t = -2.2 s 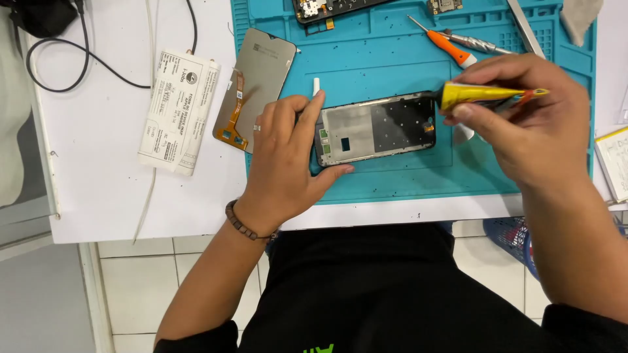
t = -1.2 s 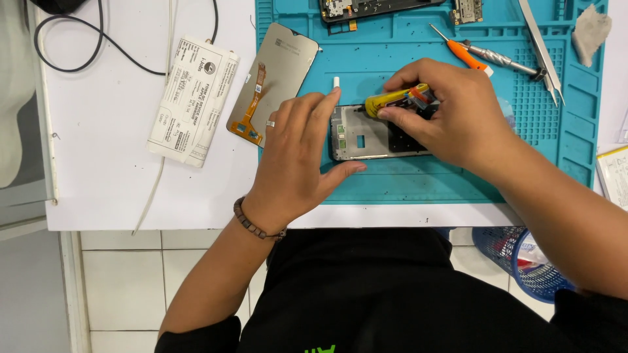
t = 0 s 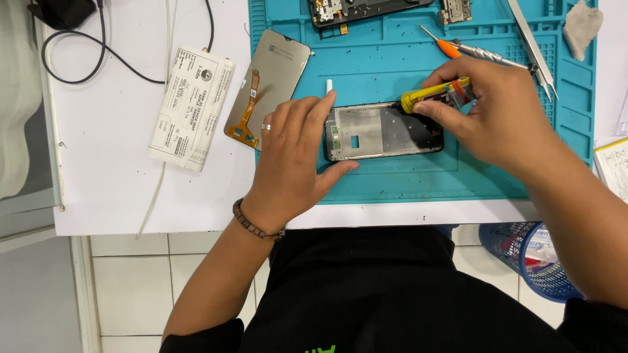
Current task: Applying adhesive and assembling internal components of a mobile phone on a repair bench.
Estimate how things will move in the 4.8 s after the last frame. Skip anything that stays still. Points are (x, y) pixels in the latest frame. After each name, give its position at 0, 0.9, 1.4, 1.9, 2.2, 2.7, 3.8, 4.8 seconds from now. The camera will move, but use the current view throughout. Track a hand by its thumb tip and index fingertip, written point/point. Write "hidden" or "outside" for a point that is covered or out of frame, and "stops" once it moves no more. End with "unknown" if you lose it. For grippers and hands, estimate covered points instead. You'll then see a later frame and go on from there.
yellow glue tube: (435, 95) (410, 139) (431, 140) (449, 140) (511, 103) (501, 7) (444, 40) (443, 45)
small white glue cap: (329, 85) (329, 85) (329, 85) (329, 85) (329, 85) (329, 85) (386, 23) (389, 33)
left hand: (360, 163)/(331, 94) (358, 163)/(332, 91) (359, 161)/(331, 93) (360, 161)/(332, 93) (362, 161)/(328, 85) (315, 73)/(338, 75) (383, 23)/(395, 28) (384, 28)/(389, 47)
right hand: (419, 107)/(428, 85) (396, 157)/(398, 133) (419, 156)/(421, 133) (438, 155)/(440, 132) (494, 114)/(501, 94) (516, 3)/outside (433, 51)/(427, 19) (430, 59)/(421, 27)

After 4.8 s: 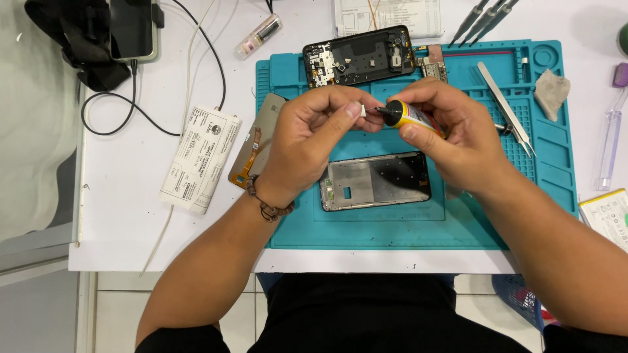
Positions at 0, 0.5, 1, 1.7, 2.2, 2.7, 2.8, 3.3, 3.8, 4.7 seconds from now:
yellow glue tube: (413, 117) (414, 118) (418, 120) (410, 128) (413, 127) (408, 129) (409, 130) (502, 72) (501, 67) (524, 84)
small white glue cap: (362, 111) (362, 114) (357, 119) (365, 120) (368, 117) (361, 119) (360, 123) (469, 64) (486, 60) (486, 60)
black and silver phone midframe: (376, 181) (376, 181) (376, 181) (376, 181) (376, 181) (376, 181) (376, 181) (376, 181) (376, 181) (377, 97)
left hand: (357, 107)/(363, 121) (358, 108)/(363, 125) (354, 106)/(349, 141) (369, 126)/(374, 118) (375, 121)/(369, 105) (372, 113)/(368, 135) (377, 118)/(363, 137) (379, 131)/(370, 100) (367, 230)/(394, 143) (387, 144)/(340, 65)
right hand: (402, 128)/(394, 101) (402, 130)/(394, 100) (393, 133)/(393, 102) (385, 141)/(391, 107) (387, 141)/(393, 103) (390, 136)/(380, 121) (382, 144)/(385, 111) (486, 81)/(507, 53) (496, 75)/(525, 58) (410, 116)/(360, 107)

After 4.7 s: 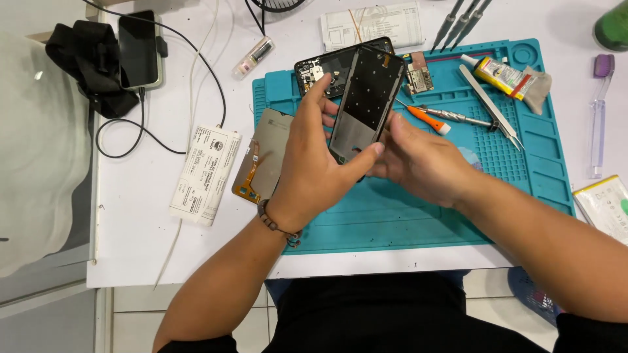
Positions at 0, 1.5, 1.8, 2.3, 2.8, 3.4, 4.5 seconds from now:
black and silver phone midframe: (366, 104) (312, 114) (244, 89) (229, 89) (225, 93) (219, 92) (256, 95)
phone display panel with orange flex cable: (263, 156) (263, 156) (263, 156) (263, 156) (263, 156) (278, 162) (371, 150)
left hand: (374, 146)/(326, 77) (265, 97)/(318, 60) (184, 75)/(241, 37) (156, 79)/(214, 44) (149, 79)/(205, 45) (139, 81)/(195, 45) (212, 82)/(243, 45)
right hand: (394, 118)/(349, 114) (393, 114)/(340, 158) (360, 159)/(344, 151) (324, 159)/(311, 133) (278, 149)/(267, 135) (308, 162)/(286, 115) (373, 184)/(373, 75)

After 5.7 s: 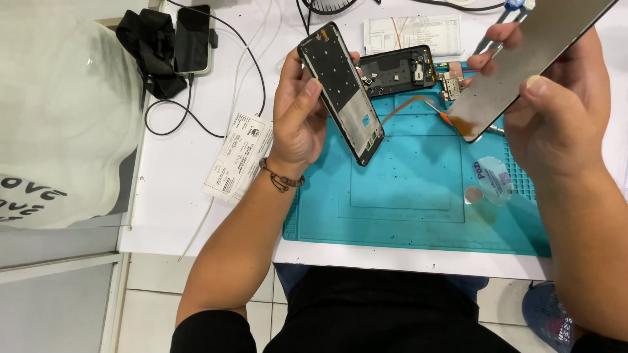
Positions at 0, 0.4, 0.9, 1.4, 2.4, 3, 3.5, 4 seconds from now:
black and silver phone midframe: (341, 94) (346, 95) (345, 94) (347, 92) (351, 88) (367, 98) (388, 114) (390, 114)
phone display panel with orange flex cable: (525, 59) (512, 64) (496, 75) (500, 71) (480, 80) (459, 87) (427, 99) (414, 110)
left hand: (317, 84)/(321, 44) (323, 88)/(320, 41) (316, 85)/(326, 46) (318, 88)/(326, 50) (328, 86)/(319, 41) (353, 101)/(342, 44) (383, 120)/(372, 63) (385, 119)/(377, 60)
right hand: (529, 87)/(531, 30) (509, 93)/(515, 32) (491, 99)/(502, 31) (495, 96)/(515, 29) (466, 114)/(480, 49) (444, 126)/(454, 59) (419, 145)/(429, 64) (407, 151)/(420, 70)

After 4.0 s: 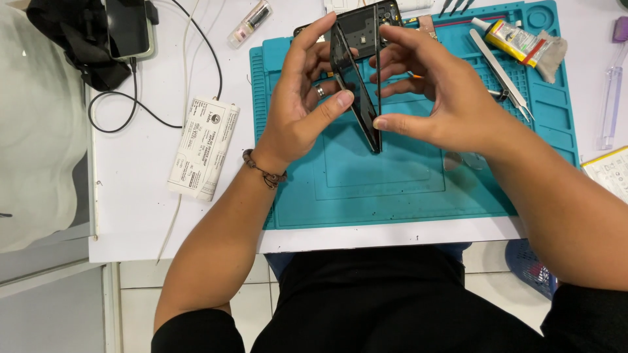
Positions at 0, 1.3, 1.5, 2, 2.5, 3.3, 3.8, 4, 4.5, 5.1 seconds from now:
black and silver phone midframe: (353, 85) (354, 91) (355, 88) (353, 93) (353, 91) (350, 96) (341, 93) (342, 85) (340, 89) (337, 95)
phone display panel with orange flex cable: (378, 78) (359, 91) (360, 88) (355, 93) (355, 91) (353, 96) (343, 93) (343, 85) (340, 93) (336, 99)
left hand: (348, 92)/(331, 22) (350, 95)/(336, 24) (353, 95)/(337, 25) (352, 98)/(337, 23) (354, 99)/(339, 23) (353, 90)/(337, 28) (323, 76)/(321, 36) (319, 72)/(317, 28) (307, 67)/(329, 47) (304, 69)/(329, 52)
right hand: (377, 126)/(382, 29) (369, 137)/(373, 40) (368, 138)/(371, 39) (365, 139)/(364, 45) (365, 140)/(360, 56) (349, 145)/(356, 65) (351, 144)/(356, 63) (375, 97)/(367, 88) (383, 85)/(369, 86) (376, 92)/(360, 86)

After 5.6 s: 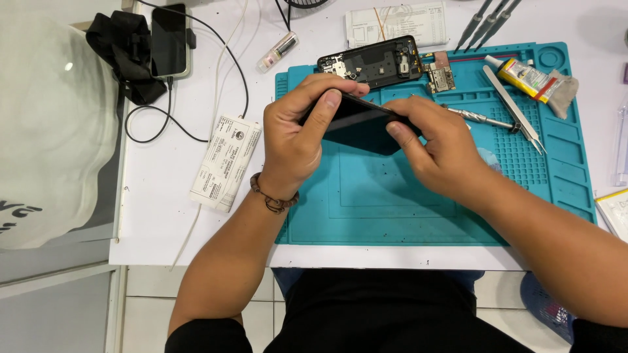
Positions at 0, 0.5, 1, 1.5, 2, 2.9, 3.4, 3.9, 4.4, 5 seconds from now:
black and silver phone midframe: (359, 122) (378, 105) (381, 93) (369, 119) (376, 110) stops
phone display panel with orange flex cable: (358, 125) (378, 106) (381, 94) (370, 122) (376, 116) (379, 112) stops
left hand: (338, 93)/(356, 86) (323, 91)/(342, 56) (340, 100)/(349, 77) (355, 106)/(364, 92) (365, 113)/(364, 108) (346, 105)/(358, 99) (330, 95)/(349, 92) (329, 95)/(350, 90) (338, 98)/(349, 92) (337, 95)/(348, 89)
right hand: (391, 120)/(380, 114) (412, 107)/(400, 98) (416, 97)/(403, 86) (402, 115)/(390, 106) (396, 123)/(401, 83) (433, 94)/(426, 84) (441, 88)/(436, 52) (439, 87)/(438, 83) (440, 87)/(438, 82) (434, 93)/(437, 86)

